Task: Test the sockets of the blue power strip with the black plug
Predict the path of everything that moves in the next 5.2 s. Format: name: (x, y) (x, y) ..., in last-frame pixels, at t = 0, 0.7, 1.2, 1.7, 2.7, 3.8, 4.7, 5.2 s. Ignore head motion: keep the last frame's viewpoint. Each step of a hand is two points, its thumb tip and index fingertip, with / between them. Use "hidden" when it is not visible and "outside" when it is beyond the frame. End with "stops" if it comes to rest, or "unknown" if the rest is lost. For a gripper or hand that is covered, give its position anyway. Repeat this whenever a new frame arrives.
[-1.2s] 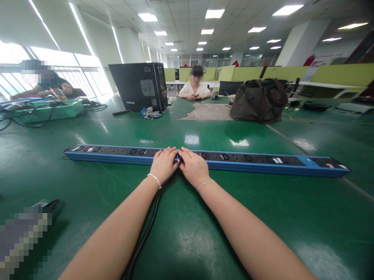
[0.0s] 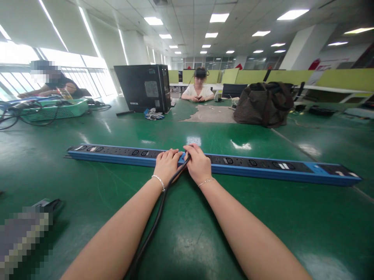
black plug with power cord: (189, 154) (225, 148) (223, 155) (221, 156) (220, 159) stops
left hand: (183, 164)/(182, 154) (185, 165)/(183, 154) (185, 165)/(183, 154) (185, 165)/(182, 154) (185, 165)/(182, 154) (188, 167)/(190, 157) stops
right hand: (187, 155)/(183, 149) (222, 149)/(222, 146) (223, 156)/(223, 151) (218, 157)/(219, 152) (218, 161)/(217, 156) (219, 163)/(218, 156) (219, 163)/(217, 155) (218, 162)/(215, 153)

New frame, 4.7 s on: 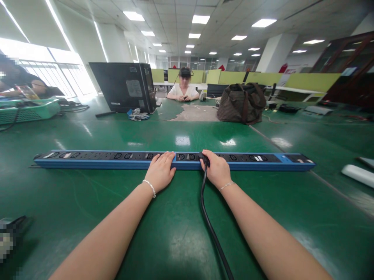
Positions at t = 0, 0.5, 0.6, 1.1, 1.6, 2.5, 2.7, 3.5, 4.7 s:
black plug with power cord: (203, 157) (203, 157) (203, 157) (204, 157) (216, 146) (250, 152) (249, 153) (245, 157) (245, 157)
right hand: (203, 160)/(201, 153) (202, 159)/(199, 151) (202, 159)/(199, 151) (202, 158)/(200, 150) (215, 150)/(215, 141) (254, 149)/(249, 148) (252, 150)/(248, 148) (245, 158)/(241, 151) (245, 158)/(243, 151)

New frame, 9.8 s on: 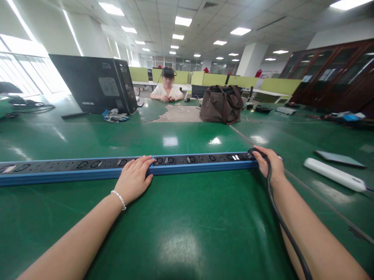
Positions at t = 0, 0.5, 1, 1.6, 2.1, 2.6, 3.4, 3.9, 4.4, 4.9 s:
black plug with power cord: (254, 152) (253, 152) (251, 154) (251, 154) (250, 154) (252, 154) (252, 154) (252, 154) (275, 151) (262, 152)
right hand: (254, 152)/(253, 148) (253, 153)/(252, 149) (252, 156)/(252, 150) (252, 157)/(252, 151) (252, 156)/(251, 150) (251, 157)/(252, 150) (251, 155)/(252, 154) (254, 152)/(254, 151) (279, 151)/(276, 151) (264, 152)/(263, 152)

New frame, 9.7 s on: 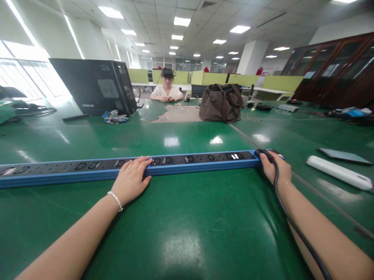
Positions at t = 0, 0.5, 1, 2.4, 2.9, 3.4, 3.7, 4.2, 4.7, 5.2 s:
black plug with power cord: (259, 153) (271, 151) (283, 148) (253, 151) stops

